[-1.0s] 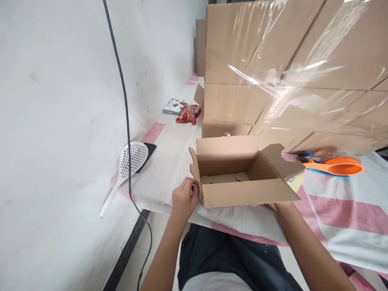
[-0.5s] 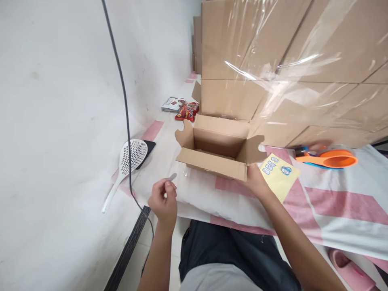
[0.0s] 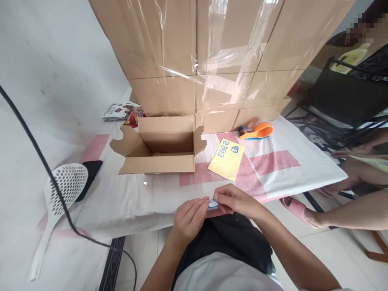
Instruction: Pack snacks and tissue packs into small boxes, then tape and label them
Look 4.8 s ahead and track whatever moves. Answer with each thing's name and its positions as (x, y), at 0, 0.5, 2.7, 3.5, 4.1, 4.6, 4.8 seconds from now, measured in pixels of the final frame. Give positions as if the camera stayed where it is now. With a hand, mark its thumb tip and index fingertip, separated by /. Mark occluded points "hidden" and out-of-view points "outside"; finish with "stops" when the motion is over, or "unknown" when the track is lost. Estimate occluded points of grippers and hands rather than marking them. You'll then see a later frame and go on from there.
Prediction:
silver-white pouch: (117, 112) (117, 112) hidden (158, 139) (171, 144) stops
white plastic strainer spoon: (61, 196) (61, 196) (61, 196) (61, 196) (61, 196) (152, 245) (127, 276)
small blue-white label sticker: (213, 204) (236, 149) hidden hidden hidden hidden hidden
left hand: (205, 209)/(211, 203) (187, 207)/(193, 200) unknown
right hand: (210, 201)/(221, 209) (238, 149)/(242, 152) (216, 192)/(212, 190) (210, 202)/(204, 202) (207, 203)/(202, 204) (205, 200)/(200, 200) (205, 200)/(201, 200)

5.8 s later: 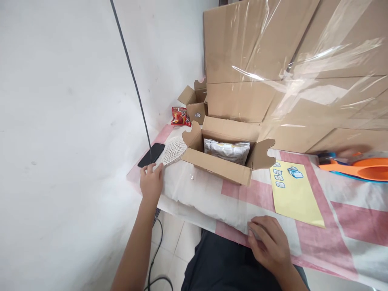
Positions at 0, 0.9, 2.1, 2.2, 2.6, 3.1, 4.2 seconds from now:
small cardboard box: (223, 154) (222, 154) (227, 160) stops
yellow sticker sheet: (295, 192) (295, 192) (290, 197) (288, 196) (287, 195) (287, 193) (290, 188)
left hand: (160, 171)/(162, 165) (187, 131)/(185, 122) (223, 148)/(221, 140) (222, 154)/(220, 142) (222, 153)/(219, 141) (223, 157)/(221, 142) (224, 156)/(222, 142)
right hand: (252, 228)/(248, 228) (260, 220)/(256, 210) (283, 164)/(279, 156) (283, 167)/(276, 161) (288, 172)/(281, 172) (281, 179)/(271, 170) (306, 168)/(300, 165)

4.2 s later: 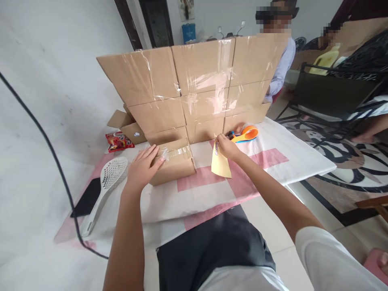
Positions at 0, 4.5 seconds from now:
small cardboard box: (172, 162) (159, 164)
left hand: (162, 157)/(159, 148) (124, 199)/(118, 195)
right hand: (220, 144)/(217, 144) (191, 172)/(182, 163)

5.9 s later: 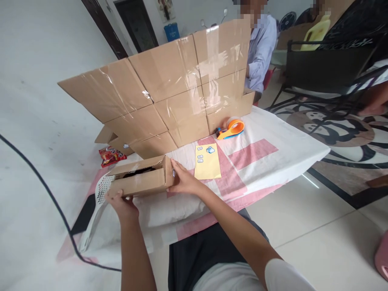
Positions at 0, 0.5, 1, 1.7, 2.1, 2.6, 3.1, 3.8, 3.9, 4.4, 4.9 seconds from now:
small cardboard box: (141, 178) (143, 181) (158, 167) stops
orange and blue tape dispenser: (231, 129) (230, 128) (220, 134) (228, 158) (230, 162) (229, 163) (227, 133) stops
left hand: (122, 191)/(114, 188) (118, 191)/(113, 191) (142, 176)/(129, 173) (220, 176)/(222, 177) (222, 183)/(217, 175) (223, 183)/(217, 184) (211, 180)/(206, 183) (189, 184)/(184, 188) (171, 183)/(167, 186) (153, 166)/(148, 157) (152, 169)/(152, 157)
right hand: (167, 192)/(170, 158) (226, 128)/(227, 127) (223, 131)/(225, 138) (228, 163)/(230, 171) (231, 160)/(237, 170) (231, 149)/(234, 161) (229, 128)/(229, 134) (194, 167)/(194, 172) (179, 156)/(180, 161) (152, 151)/(153, 155) (153, 148)/(153, 152)

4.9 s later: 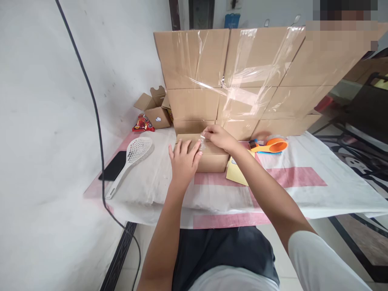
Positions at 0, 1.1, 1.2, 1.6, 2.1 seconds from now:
small cardboard box: (203, 153) (203, 154) (201, 153) (220, 162) (336, 156)
left hand: (199, 152)/(199, 141) (198, 153)/(201, 146) (198, 154)/(200, 147) (197, 166)/(197, 152) (211, 177)/(213, 168)
right hand: (205, 133)/(203, 137) (206, 136)/(214, 125) (217, 140)/(220, 126) (240, 180)/(250, 147) (342, 165)/outside

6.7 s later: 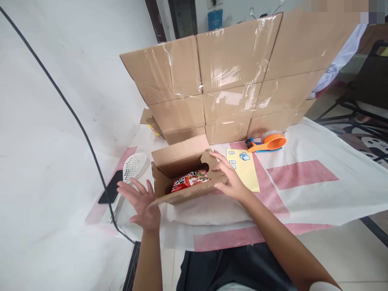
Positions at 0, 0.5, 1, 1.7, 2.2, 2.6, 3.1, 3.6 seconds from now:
orange and blue tape dispenser: (267, 142) (267, 142) (274, 155) (287, 180) (281, 175) (279, 178) (275, 149) (269, 142)
left hand: (154, 202)/(122, 188) (168, 171)/(164, 148) (189, 180)/(184, 168) (265, 194)/(261, 199) (259, 197)/(248, 192) (260, 199)/(251, 198) (243, 196)/(234, 197) (235, 193)/(225, 195)
right hand: (209, 185)/(209, 173) (211, 164)/(204, 146) unknown

